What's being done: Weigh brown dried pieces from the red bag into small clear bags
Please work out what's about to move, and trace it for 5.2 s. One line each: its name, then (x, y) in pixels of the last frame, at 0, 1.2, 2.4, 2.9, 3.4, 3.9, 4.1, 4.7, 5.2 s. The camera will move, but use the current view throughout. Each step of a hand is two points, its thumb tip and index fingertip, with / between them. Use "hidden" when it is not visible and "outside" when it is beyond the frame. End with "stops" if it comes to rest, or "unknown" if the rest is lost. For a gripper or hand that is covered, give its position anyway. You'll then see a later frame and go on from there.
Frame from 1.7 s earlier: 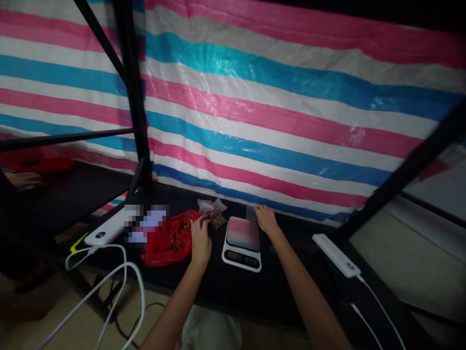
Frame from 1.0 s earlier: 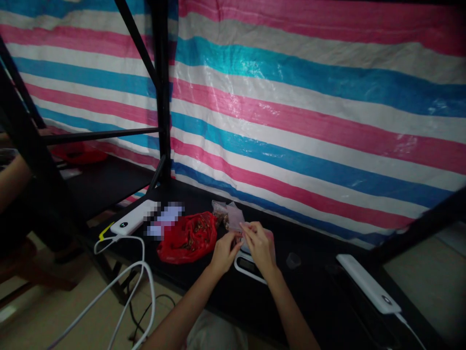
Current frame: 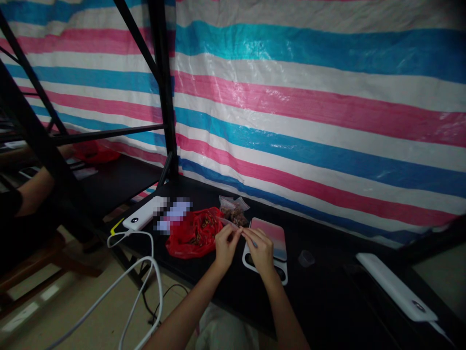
small clear plastic bag: (232, 225) (234, 218) (237, 221) (243, 223) (239, 221) (246, 219) stops
left hand: (241, 230)/(241, 236) (242, 231)/(243, 235) (243, 235)/(244, 237) (245, 238)/(247, 240) (241, 232)/(240, 238) (241, 233)/(243, 227) (242, 234)/(245, 227) (241, 233)/(243, 236) (241, 235)/(244, 237)
right hand: (246, 234)/(239, 230) (245, 236)/(242, 234) (248, 235)/(244, 234) (253, 230)/(251, 228) (246, 234)/(242, 232) (249, 232)/(245, 229) (249, 233)/(244, 229) (253, 232)/(248, 228) (256, 229)/(255, 225)

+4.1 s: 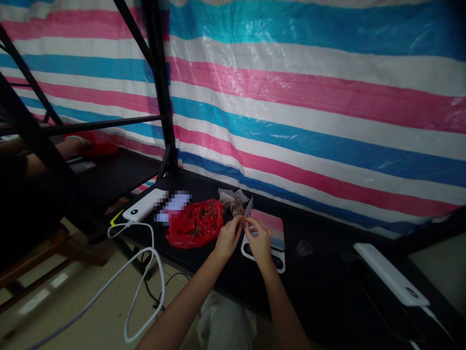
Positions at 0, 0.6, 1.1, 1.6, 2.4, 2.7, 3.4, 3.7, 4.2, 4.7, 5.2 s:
small clear plastic bag: (248, 209) (246, 211) (246, 210) (243, 211) (247, 211) (247, 212) (245, 216) (248, 220) (248, 225) stops
left hand: (240, 225)/(244, 218) (239, 223)/(241, 227) (240, 225)/(242, 227) (239, 224)/(241, 227) (240, 225)/(244, 222) (242, 225)/(244, 221) (242, 224)/(242, 230) (244, 227)/(244, 230) (251, 233)/(249, 211) (249, 230)/(246, 211) (248, 230)/(245, 210)
right hand: (247, 223)/(243, 220) (251, 222)/(247, 219) (254, 219)/(253, 216) (246, 226)/(243, 222) (249, 224)/(246, 218) (251, 223)/(248, 219) (251, 223)/(250, 212) (256, 221)/(255, 220) (250, 221)/(248, 218) (255, 220)/(257, 210) (245, 225)/(243, 224)

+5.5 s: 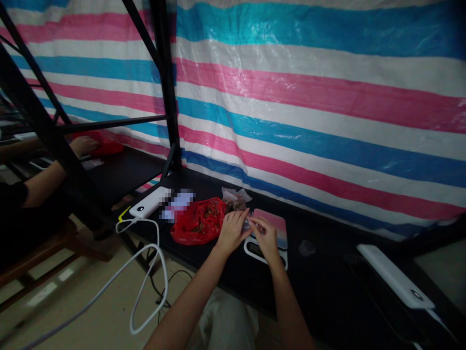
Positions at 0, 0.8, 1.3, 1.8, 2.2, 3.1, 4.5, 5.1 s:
small clear plastic bag: (250, 224) (265, 226) stops
red plastic bag of dried pieces: (199, 222) (199, 222) (203, 220) (204, 224) (201, 225) (187, 223) (201, 228) (206, 229)
small clear plastic scoop cup: (307, 248) (307, 248) (307, 248) (315, 255) (312, 254) (307, 257) hidden hidden
left hand: (252, 229)/(249, 210) (255, 231)/(256, 212) (192, 221)/(191, 210) (190, 224)/(184, 218) (189, 225)/(184, 221) (181, 205)/(181, 204) (191, 215)/(198, 196) (204, 203)/(210, 202)
right hand: (250, 222)/(248, 220) (279, 223)/(279, 223) (304, 251)/(319, 239) (312, 255)/(314, 245) (308, 254)/(312, 245) (297, 257)/(302, 246) (225, 211)/(220, 203) (232, 213)/(228, 211)

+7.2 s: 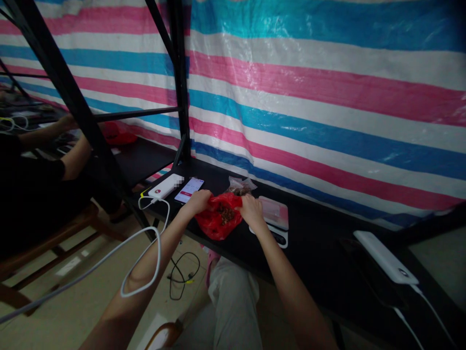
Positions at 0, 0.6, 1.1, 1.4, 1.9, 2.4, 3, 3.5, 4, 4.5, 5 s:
small clear plastic scoop cup: hidden hidden hidden hidden (233, 216) (234, 227) (235, 226) (236, 220) (236, 216) stops
left hand: (212, 210)/(212, 202) (207, 199)/(215, 197) (214, 199)/(217, 196) (209, 198)/(212, 194) (218, 202)/(215, 196) (219, 207)/(219, 185) (218, 204)/(213, 209) (220, 207)/(215, 200) (223, 206)/(222, 208) (222, 204)/(223, 205) (219, 202)/(219, 202)
right hand: (237, 206)/(241, 203) (240, 206)/(237, 203) (226, 201)/(231, 202) (238, 208)/(239, 194) (228, 221)/(231, 207) (232, 238)/(233, 222) (235, 229)/(233, 222) (243, 222)/(238, 220) (241, 219)/(237, 217) (234, 221)/(235, 213) (230, 219)/(230, 210)

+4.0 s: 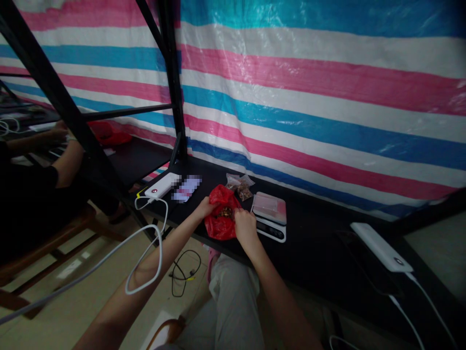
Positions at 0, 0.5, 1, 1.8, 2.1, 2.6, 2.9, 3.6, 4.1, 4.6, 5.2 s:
small clear plastic bag: (267, 204) (267, 204) (267, 204) (271, 206) (274, 206) (278, 199) (279, 198) (271, 206) stops
red plastic bag of dried pieces: (221, 212) (221, 212) (218, 211) (210, 208) (210, 208) (210, 208) (210, 208) (210, 208) (208, 217) (213, 218) (219, 219)
small clear plastic scoop cup: (234, 213) (232, 213) (231, 212) (299, 215) (304, 215) (298, 197) (292, 198) (291, 207) (213, 209) (226, 216) (238, 216)
left hand: (221, 203)/(220, 205) (219, 201)/(220, 202) (216, 199)/(216, 199) (274, 222)/(278, 199) (279, 218)/(283, 201) (288, 212)/(288, 191) (290, 209)/(289, 191) (271, 205)/(271, 189) (213, 203)/(216, 196) (212, 199)/(217, 198) (221, 207)/(217, 204)
right hand: (239, 215)/(235, 214) (233, 218)/(233, 210) (228, 216)/(228, 207) (293, 217)/(294, 207) (299, 219)/(298, 208) (299, 204)/(291, 189) (298, 197)/(284, 187) (289, 210)/(285, 199) (211, 215)/(213, 205) (225, 219)/(229, 211) (243, 221)/(241, 215)

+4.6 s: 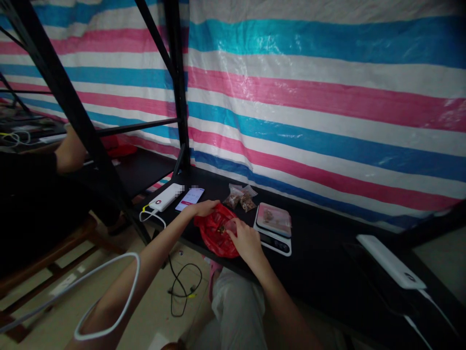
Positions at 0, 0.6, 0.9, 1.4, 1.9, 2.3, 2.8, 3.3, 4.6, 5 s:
red plastic bag of dried pieces: (217, 230) (223, 231) (222, 228) (223, 235) (227, 231) (228, 230) (220, 233) stops
small clear plastic scoop cup: (230, 227) (242, 228) (236, 225) (232, 231) (233, 230) (236, 229) (240, 228) (242, 229) (238, 228) (239, 228)
left hand: (216, 210)/(221, 209) (225, 218)/(220, 215) (225, 210)/(224, 211) (219, 235)/(214, 227) (230, 222)/(235, 216) (231, 222)/(235, 216) (216, 229)/(225, 216) (229, 218)/(230, 221) (227, 211)/(226, 213) (225, 213)/(223, 212)
right hand: (230, 231)/(233, 222) (247, 234)/(245, 227) (237, 231)/(237, 218) (234, 237)/(234, 229) (234, 238)/(233, 227) (236, 236)/(234, 226) (239, 234)/(240, 226) (245, 235)/(243, 229) (235, 233)/(236, 222) (235, 233)/(236, 222)

